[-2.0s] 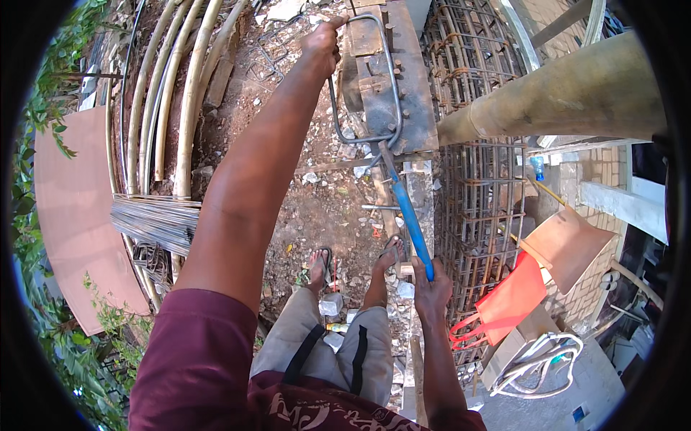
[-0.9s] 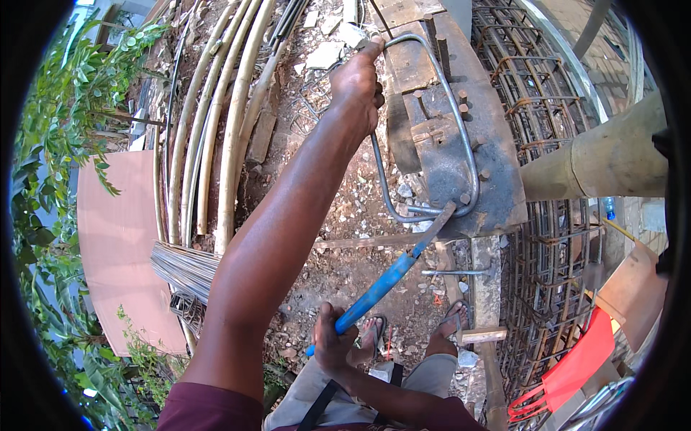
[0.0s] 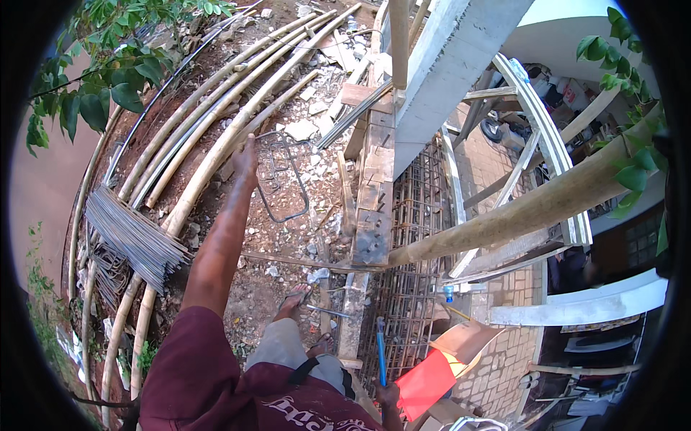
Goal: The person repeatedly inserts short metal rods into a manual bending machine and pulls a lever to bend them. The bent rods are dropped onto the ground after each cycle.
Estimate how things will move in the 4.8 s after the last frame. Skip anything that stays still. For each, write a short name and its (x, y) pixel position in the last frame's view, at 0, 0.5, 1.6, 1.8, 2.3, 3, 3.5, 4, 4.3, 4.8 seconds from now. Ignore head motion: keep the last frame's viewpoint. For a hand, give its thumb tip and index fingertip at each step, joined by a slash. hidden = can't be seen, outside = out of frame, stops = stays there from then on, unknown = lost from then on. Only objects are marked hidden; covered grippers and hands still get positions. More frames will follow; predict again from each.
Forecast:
blue-handled rebar bending lever: (381, 351) (345, 352) (352, 342) (362, 353) (386, 368) (401, 293) (411, 285) (404, 291) (360, 296) (354, 311)
short steel rebar rod: (280, 178) (267, 163) stops
short steel rebar rod: hidden (361, 112) (381, 210) (378, 225) (373, 241) (373, 245) (371, 246) (371, 246) (370, 250) (372, 261)
left hand: (252, 132)/(245, 141) (329, 135)/(326, 139) (377, 301)/(376, 290) (374, 315)/(373, 296) (365, 328)/(360, 322) (363, 338)/(358, 335) (362, 340)/(354, 339) (349, 331)/(348, 343) (293, 284)/(283, 286) (288, 281)/(277, 283)
right hand: (374, 381)/(377, 391) (339, 379)/(348, 386) (348, 364)/(356, 370) (358, 380)/(362, 386) (378, 392)/(381, 397) (413, 313)/(416, 323) (421, 295)/(430, 303) (408, 301)/(420, 315) (352, 319)/(348, 330) (337, 327)/(340, 342)

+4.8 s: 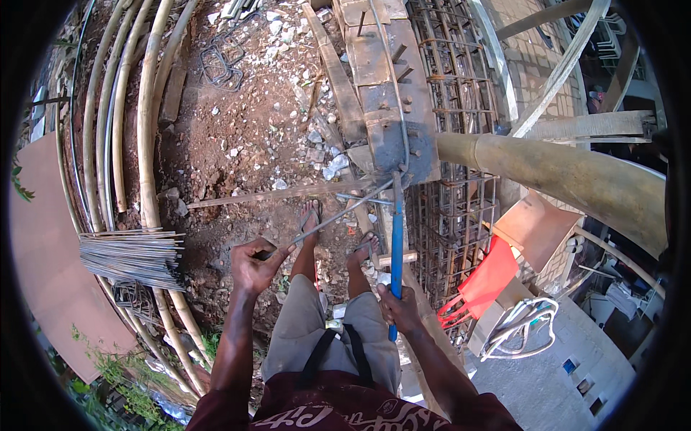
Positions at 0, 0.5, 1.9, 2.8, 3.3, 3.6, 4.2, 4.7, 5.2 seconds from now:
blue-handled rebar bending lever: (397, 248) (365, 250) (441, 273) (413, 262) (356, 246) (351, 249) (460, 267) (441, 208) (422, 207)
short steel rebar rod: (406, 162) (404, 162) (402, 154) (401, 147) (401, 159) (405, 166) (472, 279) (407, 129) (398, 122)
left hand: (288, 246)/(275, 253) (277, 211)/(259, 206) (279, 202)/(259, 193) (314, 189)/(286, 180) (305, 194)/(281, 193) (298, 191)/(278, 187) (197, 328)/(165, 317) (294, 147)/(273, 150) (299, 125)/(273, 128)
right hand: (379, 282)/(388, 300) (336, 272)/(340, 292) (422, 310)/(421, 317) (412, 286)/(408, 296) (345, 273)/(335, 290) (331, 274)/(322, 294) (422, 295)/(426, 290) (417, 244)/(417, 239) (404, 230)/(403, 234)

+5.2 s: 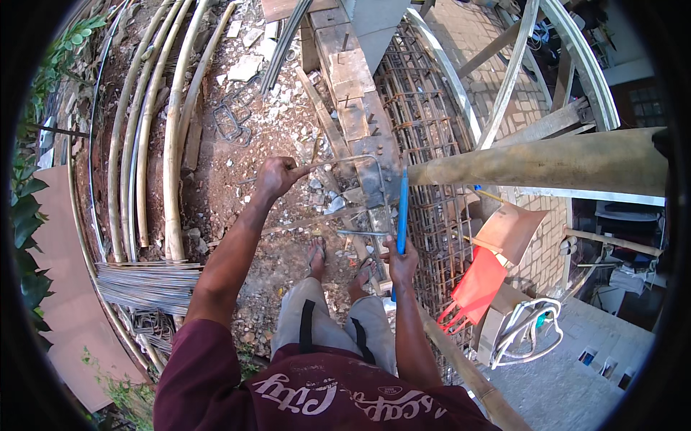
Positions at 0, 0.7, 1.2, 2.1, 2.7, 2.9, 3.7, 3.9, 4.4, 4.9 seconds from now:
blue-handled rebar bending lever: (402, 221) (432, 210) (428, 212) (401, 242) (403, 241) (401, 242) (362, 256) (372, 257) (373, 259) (363, 257)
left hand: (310, 170)/(291, 173) (308, 169)/(286, 173) (308, 168)/(286, 171) (307, 167)/(282, 177) (304, 167)/(278, 178) (305, 168)/(279, 178) (308, 170)/(294, 174) (348, 224)/(324, 163) (338, 196)/(331, 163) (341, 209)/(342, 201)
right hand: (391, 239)/(391, 243) (447, 222)/(458, 224) (453, 229)/(468, 235) (415, 275)/(423, 288) (419, 273)/(428, 285) (418, 277)/(425, 286) (340, 297)/(344, 307) (346, 298)/(348, 308) (334, 292)/(336, 301) (340, 292)/(345, 300)

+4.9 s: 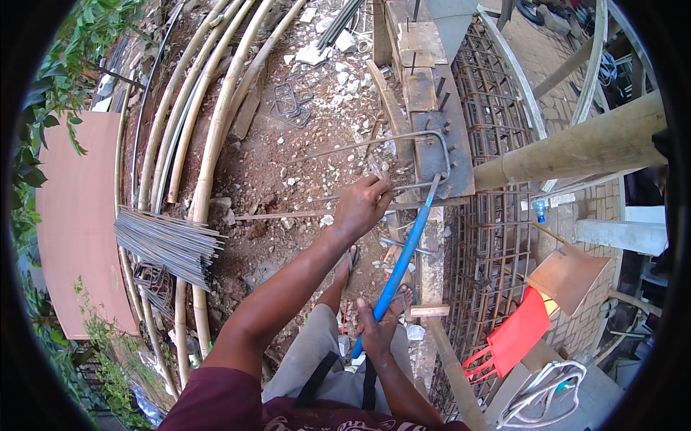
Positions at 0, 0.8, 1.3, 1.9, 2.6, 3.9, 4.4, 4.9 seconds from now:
blue-handled rebar bending lever: (402, 264) (451, 265) (467, 266) (475, 290) (432, 296) (462, 305) (495, 225) (484, 227)
short steel rebar rod: (445, 154) (417, 130) (434, 69) (411, 162) (425, 152) (418, 140) (407, 142) (406, 142)
left hand: (388, 198)/(392, 188) (397, 151)/(406, 157) (413, 110)/(441, 118) (376, 174)/(368, 156) (408, 184)/(399, 159) (400, 76)/(395, 90) (403, 72)/(388, 86) (400, 74)/(385, 87)
right hand: (361, 301)/(364, 313) (401, 323)/(405, 340) (424, 326)/(428, 340) (449, 339)/(453, 351) (394, 340)/(395, 351) (437, 351)/(436, 356) (521, 248)/(534, 254) (513, 249)/(528, 257)

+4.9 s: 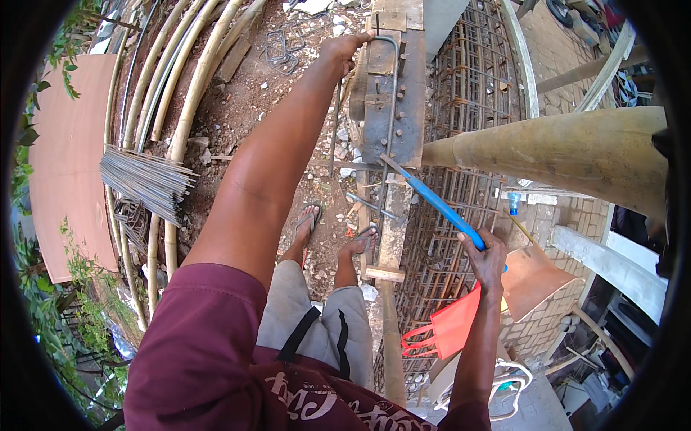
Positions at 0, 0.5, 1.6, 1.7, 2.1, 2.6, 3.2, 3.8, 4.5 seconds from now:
blue-handled rebar bending lever: (437, 204) (444, 209) (383, 230) (377, 224) (324, 207) (337, 209) (355, 231) (377, 278) (439, 225)
short steel rebar rod: (370, 102) (375, 106) (373, 103) (371, 102) (370, 98) (375, 100) (372, 94) (342, 125) (345, 121)
left hand: (374, 34)/(359, 46) (381, 33)/(365, 46) (378, 28)/(362, 40) (375, 27)/(363, 37) (371, 28)/(362, 39) (379, 33)/(370, 45) (368, 22)/(363, 32) (280, 111)/(284, 140) (281, 105)/(289, 126)
right hand: (463, 235)/(478, 247) (465, 243)/(481, 262) (368, 281)/(369, 294) (358, 282)/(360, 291) (279, 235)/(279, 255) (291, 239)/(289, 258) (316, 270)/(316, 283) (338, 294)/(334, 306) (451, 275)/(457, 287)

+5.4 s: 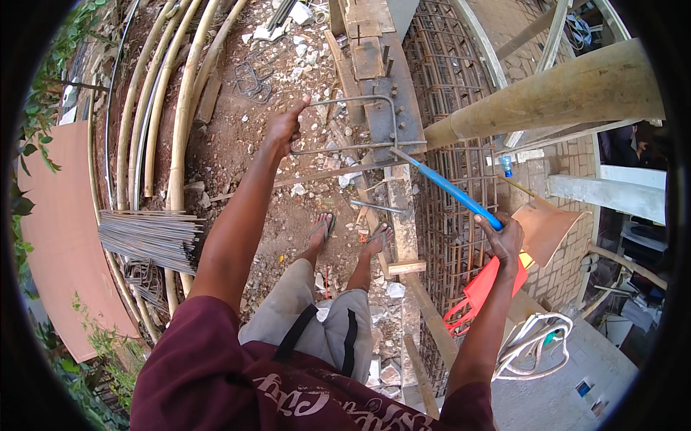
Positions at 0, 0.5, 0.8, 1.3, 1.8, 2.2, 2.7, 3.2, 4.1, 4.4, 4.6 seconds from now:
blue-handled rebar bending lever: (450, 191) (413, 215) (405, 223) (356, 224) (350, 216) (428, 256) (398, 259) (422, 237) (454, 190) (456, 191) (446, 197)
short steel rebar rod: (345, 124) (349, 126) (343, 124) (339, 126) (342, 134) (370, 119) (369, 107) (372, 109) (360, 102) (361, 98) (365, 99)
left hand: (308, 99)/(300, 112) (310, 100)/(300, 114) (305, 101)/(299, 117) (299, 100)/(290, 117) (299, 110)/(293, 127) (362, 68)/(335, 80) (352, 63)/(338, 65) (359, 53)/(349, 68) (351, 45)/(343, 58) stops
right hand: (472, 219)/(490, 235) (418, 258)/(424, 275) (403, 272)/(413, 286) (333, 269)/(341, 284) (322, 255)/(328, 273) (395, 297)/(396, 304) (356, 293)/(355, 311) (418, 279)/(419, 296) (482, 211)/(498, 219) (484, 215)/(500, 224) (461, 222)/(478, 241)

